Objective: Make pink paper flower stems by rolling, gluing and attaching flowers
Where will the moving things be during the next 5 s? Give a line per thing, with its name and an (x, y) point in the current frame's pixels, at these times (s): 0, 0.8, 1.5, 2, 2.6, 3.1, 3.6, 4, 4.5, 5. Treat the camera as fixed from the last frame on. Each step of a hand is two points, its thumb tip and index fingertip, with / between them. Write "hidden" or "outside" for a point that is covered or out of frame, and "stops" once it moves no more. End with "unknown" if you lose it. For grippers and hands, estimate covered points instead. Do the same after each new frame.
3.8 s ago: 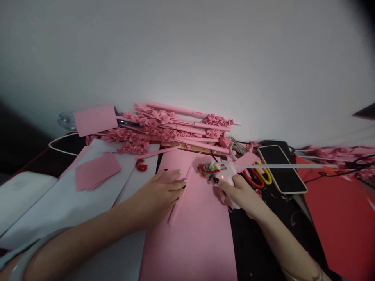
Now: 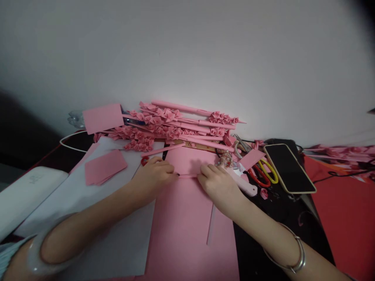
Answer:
rolled pink paper tube: (187, 176) (190, 173) (186, 178) (185, 178) (186, 185) (192, 171) (195, 183) (204, 175) (201, 187) (201, 190)
right hand: (202, 179)/(202, 182) (191, 190)/(186, 178) (211, 186)/(209, 187) (206, 177)/(202, 177) (204, 180)/(201, 185) (213, 171)/(208, 173) (214, 188)/(212, 183) (228, 184)/(225, 180) (221, 190)/(217, 185) (215, 192)/(215, 193)

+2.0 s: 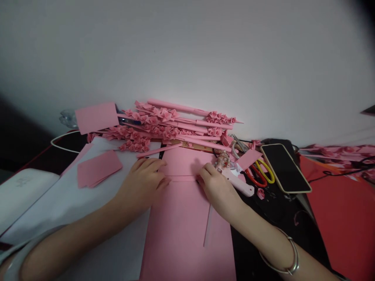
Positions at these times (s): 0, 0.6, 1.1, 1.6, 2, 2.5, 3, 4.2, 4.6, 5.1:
rolled pink paper tube: (182, 179) (182, 186) (188, 172) (192, 184) (201, 176) (197, 188) (198, 191) (199, 190) (201, 188) (201, 198)
left hand: (167, 176)/(165, 181) (167, 185)/(167, 186) (174, 172)/(172, 168) (181, 183)/(176, 178) (175, 171)/(174, 168) (181, 189)/(184, 183) (182, 189)/(183, 194) (184, 190)/(180, 198) (184, 191)/(180, 198) (190, 202)/(184, 214)
right hand: (203, 178)/(199, 178) (201, 181)/(198, 185) (210, 172)/(205, 174) (211, 189)/(209, 184) (225, 184)/(222, 181) (218, 190)/(214, 186) (212, 193)/(212, 194) (219, 183)/(217, 193) (221, 184)/(217, 181) (214, 190)/(218, 183)

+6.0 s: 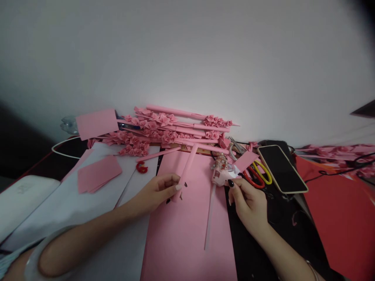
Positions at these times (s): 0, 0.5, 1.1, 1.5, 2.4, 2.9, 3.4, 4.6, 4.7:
rolled pink paper tube: (185, 173) (179, 174) (177, 170) (169, 173) (166, 184) (174, 187) stops
scissors with red and yellow handles: (251, 168) (252, 168) (255, 165) (308, 148) (224, 195) (209, 207) (209, 208) stops
left hand: (184, 185)/(180, 190) (184, 187)/(181, 180) (182, 185)/(182, 163) (173, 190)/(181, 182) (176, 179)/(178, 187) (178, 187)/(172, 201) (179, 191)/(174, 204) (179, 193)/(173, 207) (179, 193)/(173, 207)
right hand: (232, 184)/(227, 189) (259, 170)/(260, 160) (266, 172)/(262, 160) (295, 165)/(307, 156) (224, 207)/(229, 205) (212, 225)/(215, 216) (212, 227)/(218, 222) (209, 232)/(223, 228) (210, 231)/(223, 229)

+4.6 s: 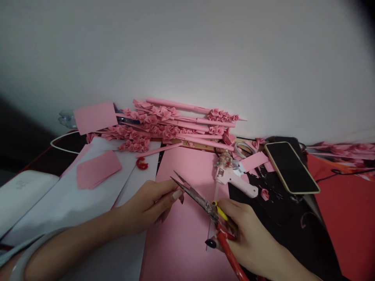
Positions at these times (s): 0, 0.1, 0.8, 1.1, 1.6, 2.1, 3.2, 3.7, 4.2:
rolled pink paper tube: (178, 188) (178, 188) (178, 185) (178, 188) (179, 191) (178, 191) (179, 192) (180, 188) (159, 195)
scissors with red and yellow handles: (213, 212) (213, 212) (223, 203) (211, 209) (210, 210) (210, 211) (212, 214) (223, 201) (228, 193)
left hand: (180, 193)/(173, 207) (180, 193)/(174, 207) (179, 186)/(179, 200) (181, 191)/(175, 204) (180, 194)/(175, 207) (181, 194)/(175, 207) (182, 195)/(172, 210) (182, 190)/(181, 202) (171, 170)/(177, 161)
right hand: (211, 233)/(227, 231) (213, 232)/(227, 232) (214, 231)/(223, 215) (211, 236)/(217, 220) (209, 237)/(219, 225) (207, 240)/(219, 226) (205, 240)/(224, 234) (214, 218)/(231, 221) (222, 204)/(235, 211)

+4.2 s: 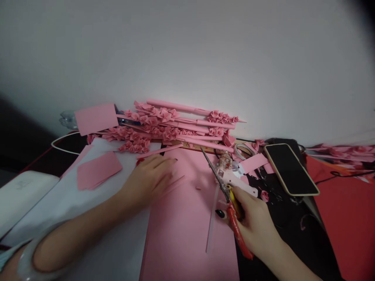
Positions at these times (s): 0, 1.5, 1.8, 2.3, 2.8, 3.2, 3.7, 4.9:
rolled pink paper tube: (160, 151) (169, 185) (170, 186) (171, 188) (172, 188) (161, 183) (179, 174) (179, 185)
scissors with red and yellow handles: (228, 194) (219, 197) (219, 199) (219, 203) (228, 197) (231, 192) (237, 195) (211, 206)
left hand: (172, 171)/(177, 163) (178, 178)/(168, 195) (177, 181)/(169, 197) (178, 184)/(169, 200) (180, 183)/(174, 200) (172, 171)/(177, 178) (170, 173)/(168, 175) (178, 187)/(174, 201)
right hand: (222, 206)/(235, 213) (212, 219)/(223, 211) (212, 222)/(223, 213) (210, 222)/(229, 222) (218, 211)/(232, 212) (221, 210)/(234, 206) (232, 206)/(240, 207) (217, 229)/(216, 209)

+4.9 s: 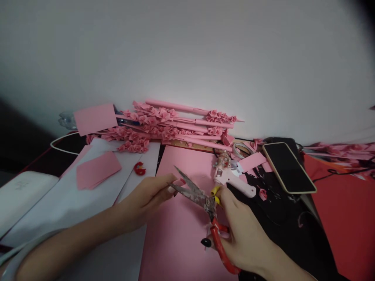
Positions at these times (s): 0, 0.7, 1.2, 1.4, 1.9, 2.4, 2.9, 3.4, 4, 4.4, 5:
scissors with red and yellow handles: (210, 205) (209, 209) (215, 201) (217, 198) (209, 207) (210, 210) (220, 197) (208, 206) (209, 207) (209, 209) (210, 211)
left hand: (176, 186)/(173, 199) (179, 189)/(181, 203) (180, 186)/(173, 205) (179, 184)/(172, 202) (178, 187)/(176, 201) (178, 187)/(175, 203) (178, 182)/(171, 199) (177, 184)/(177, 200) stops
right hand: (215, 227)/(215, 207) (207, 233)/(217, 219) (207, 222)/(225, 218) (210, 225)/(221, 206) (206, 232)/(216, 216) (203, 232)/(221, 224) (212, 219)/(226, 213) (207, 229)/(215, 217) (205, 230)/(216, 219) (205, 231)/(218, 221) (203, 231)/(221, 226)

